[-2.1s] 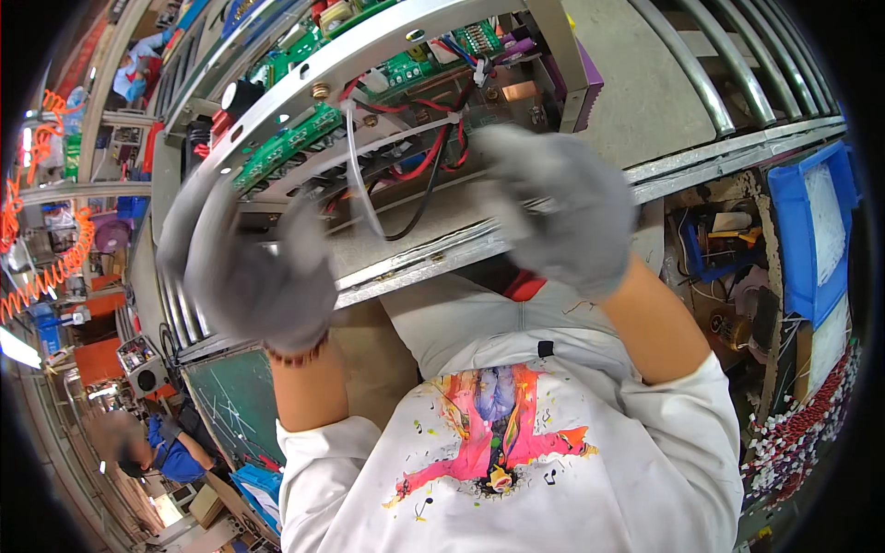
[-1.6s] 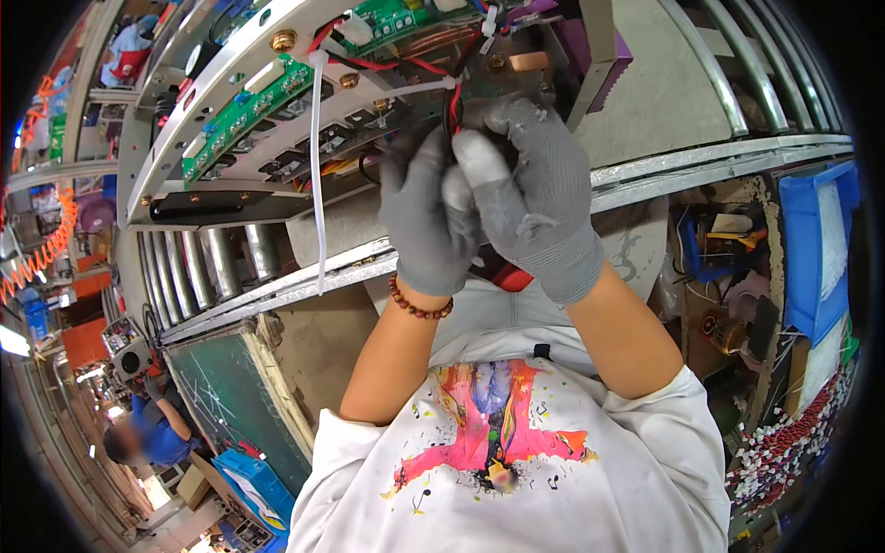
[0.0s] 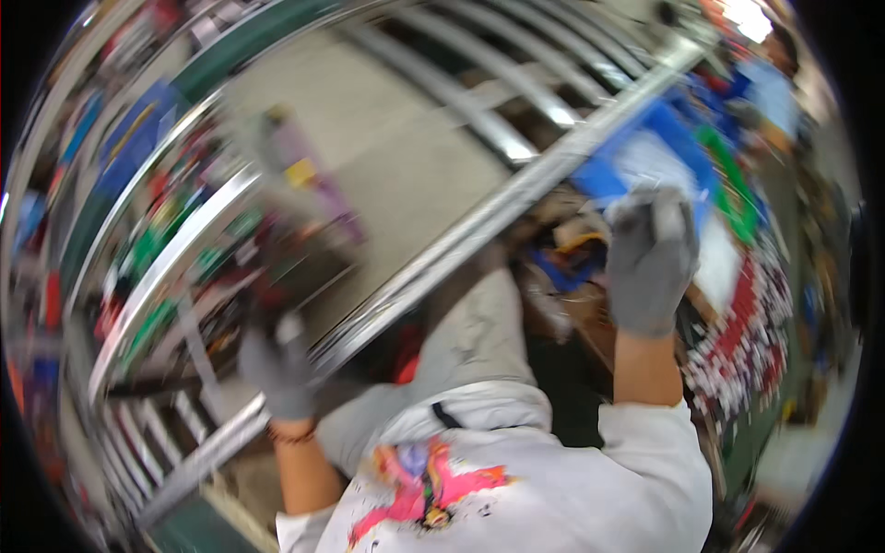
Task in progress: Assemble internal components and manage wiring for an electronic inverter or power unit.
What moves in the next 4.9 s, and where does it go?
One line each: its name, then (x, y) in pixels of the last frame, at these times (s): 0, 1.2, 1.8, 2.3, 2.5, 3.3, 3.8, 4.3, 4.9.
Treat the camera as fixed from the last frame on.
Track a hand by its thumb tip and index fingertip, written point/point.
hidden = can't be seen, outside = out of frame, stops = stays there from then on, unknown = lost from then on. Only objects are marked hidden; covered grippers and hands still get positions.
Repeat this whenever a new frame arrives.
short thin white cable tie: hidden (350, 269) (324, 272) (315, 304) (306, 295) hidden hidden hidden hidden
red and black wire bundle: (270, 297) (293, 291) (285, 295) (268, 300) (263, 304) (252, 320) (240, 333) (228, 319) (234, 334)
left hand: (286, 317)/(259, 302) (276, 323)/(257, 307) (257, 323)/(249, 291) (247, 309)/(245, 284) (243, 314)/(243, 290) (227, 330)/(226, 317) (212, 350)/(207, 350) (247, 355)/(247, 342) (221, 365)/(238, 335)
right hand: (659, 195)/(652, 192) (320, 308)/(312, 283) (308, 320)/(281, 289) (293, 310)/(293, 294) (285, 301)/(288, 288) (282, 309)/(275, 294) (254, 328)/(258, 314) (269, 336)/(261, 329) (265, 342)/(259, 333)

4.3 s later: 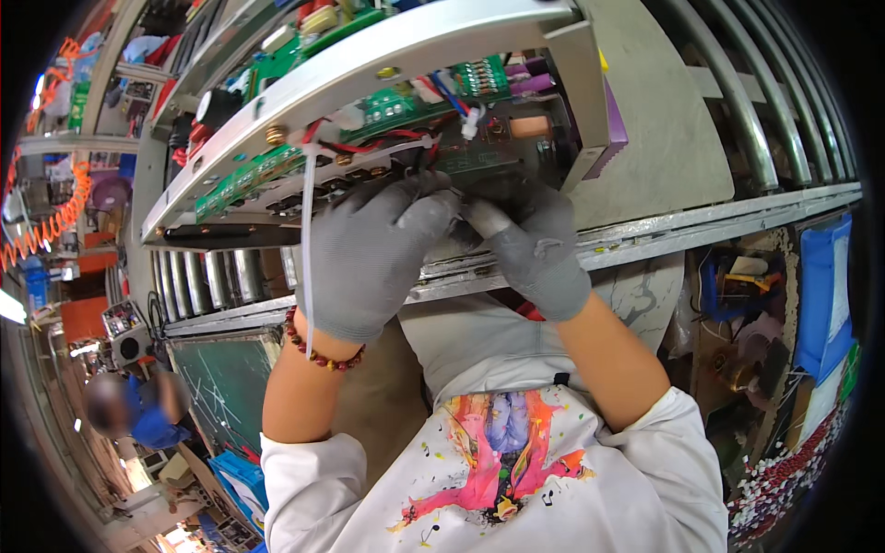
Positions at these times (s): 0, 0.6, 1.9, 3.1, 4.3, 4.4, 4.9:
short thin white cable tie: hidden hidden hidden (436, 184) (458, 205) stops
red and black wire bundle: (422, 165) (426, 186) (437, 215) (450, 173) hidden hidden (475, 176)
left hand: (437, 221)/(448, 206) (397, 221)/(441, 191) (429, 203)/(446, 172) (456, 200)/(452, 220) (442, 178)/(455, 184) (418, 208)/(424, 203) (424, 222)/(388, 208)
right hand: (471, 208)/(461, 195) (465, 214)/(458, 198) (461, 218)/(455, 202) (484, 222)/(475, 219) (477, 249)/(492, 250) (492, 256)/(507, 258) (468, 196)/(479, 190)

